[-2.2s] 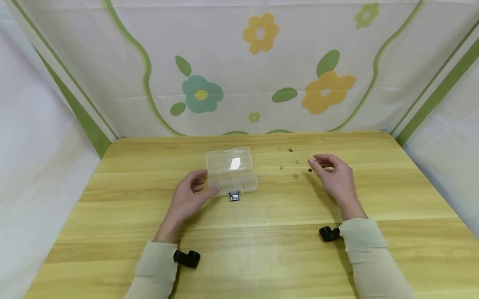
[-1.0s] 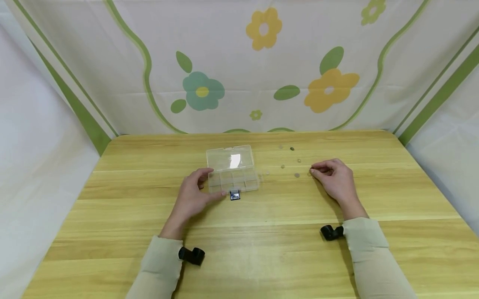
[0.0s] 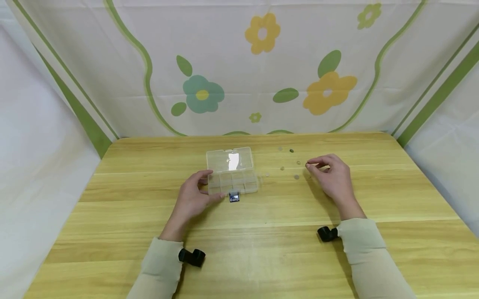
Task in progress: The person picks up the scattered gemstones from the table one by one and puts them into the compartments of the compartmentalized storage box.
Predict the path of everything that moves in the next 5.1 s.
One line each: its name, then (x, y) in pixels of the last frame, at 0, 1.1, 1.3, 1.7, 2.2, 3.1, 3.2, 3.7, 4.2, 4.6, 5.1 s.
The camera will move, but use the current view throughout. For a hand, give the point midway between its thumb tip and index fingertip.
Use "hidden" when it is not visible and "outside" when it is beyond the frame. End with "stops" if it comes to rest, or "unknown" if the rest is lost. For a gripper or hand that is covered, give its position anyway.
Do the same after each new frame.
dark red gemstone: (306, 166) (260, 180) (258, 182) (256, 184) (256, 185) stops
right hand: (309, 164) (262, 182) (258, 184) (256, 187) (256, 187) (260, 184) (263, 183) (280, 176) (301, 171) (312, 171) (315, 173)

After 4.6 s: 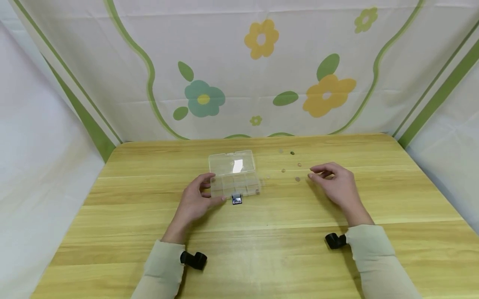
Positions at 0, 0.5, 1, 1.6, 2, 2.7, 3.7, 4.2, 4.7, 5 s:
yellow gemstone: (308, 178) (308, 178) (308, 178) (308, 179) (309, 179) (308, 179) (291, 173) (265, 174) (258, 174) (255, 176)
right hand: (312, 173) (316, 175) (313, 178) (312, 178) (312, 179) (311, 179) (293, 173) (267, 175) (257, 176) (255, 177)

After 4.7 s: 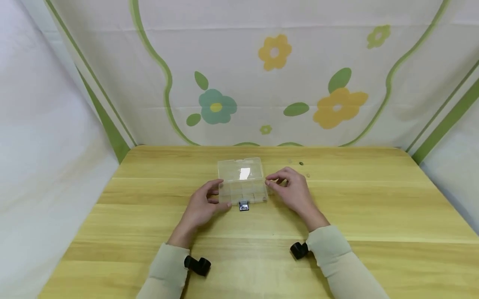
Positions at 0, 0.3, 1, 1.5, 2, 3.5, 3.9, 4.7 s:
right hand: (264, 183) (263, 184) (261, 186) (261, 186) (262, 186) (278, 185) stops

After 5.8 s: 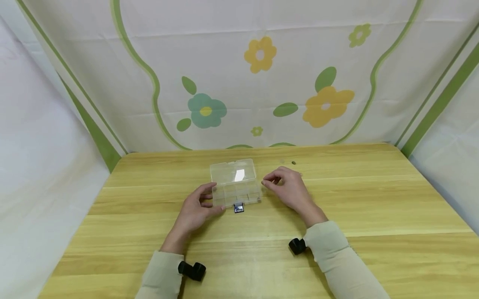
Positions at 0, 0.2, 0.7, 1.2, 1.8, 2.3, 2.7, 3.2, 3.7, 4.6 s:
pale translucent gemstone: (262, 182) (259, 182) (252, 186) (247, 188) (244, 192) (244, 192) (244, 192) (244, 194) hidden hidden
right hand: (263, 183) (261, 184) (253, 188) (247, 191) (245, 195) (245, 196) (245, 195) (245, 195) (252, 189) (280, 178)

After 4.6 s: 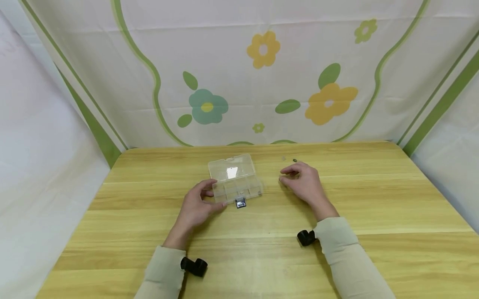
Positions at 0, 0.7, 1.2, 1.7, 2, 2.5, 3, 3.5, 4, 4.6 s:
light gray gemstone: (283, 175) (282, 177) (281, 178) (271, 177) (266, 177) (250, 180) (243, 183) stops
right hand: (281, 176) (283, 178) (282, 179) (272, 179) (267, 179) (251, 181) (245, 184) (244, 184) (245, 185) (254, 181)

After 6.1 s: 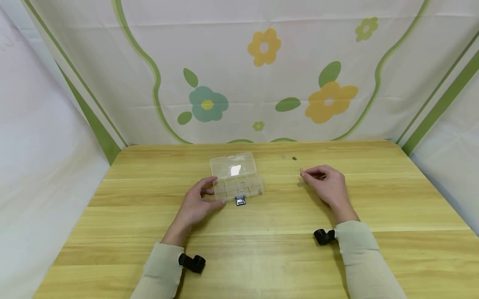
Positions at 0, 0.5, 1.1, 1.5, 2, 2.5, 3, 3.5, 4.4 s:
round grayish-purple gemstone: (299, 184) (299, 184) (299, 184) (299, 184) (299, 184) (299, 183) (299, 182) (298, 178) (282, 178)
right hand: (305, 174) (305, 178) (301, 183) (301, 184) (300, 185) (301, 181) (301, 181) (301, 178) (284, 178)

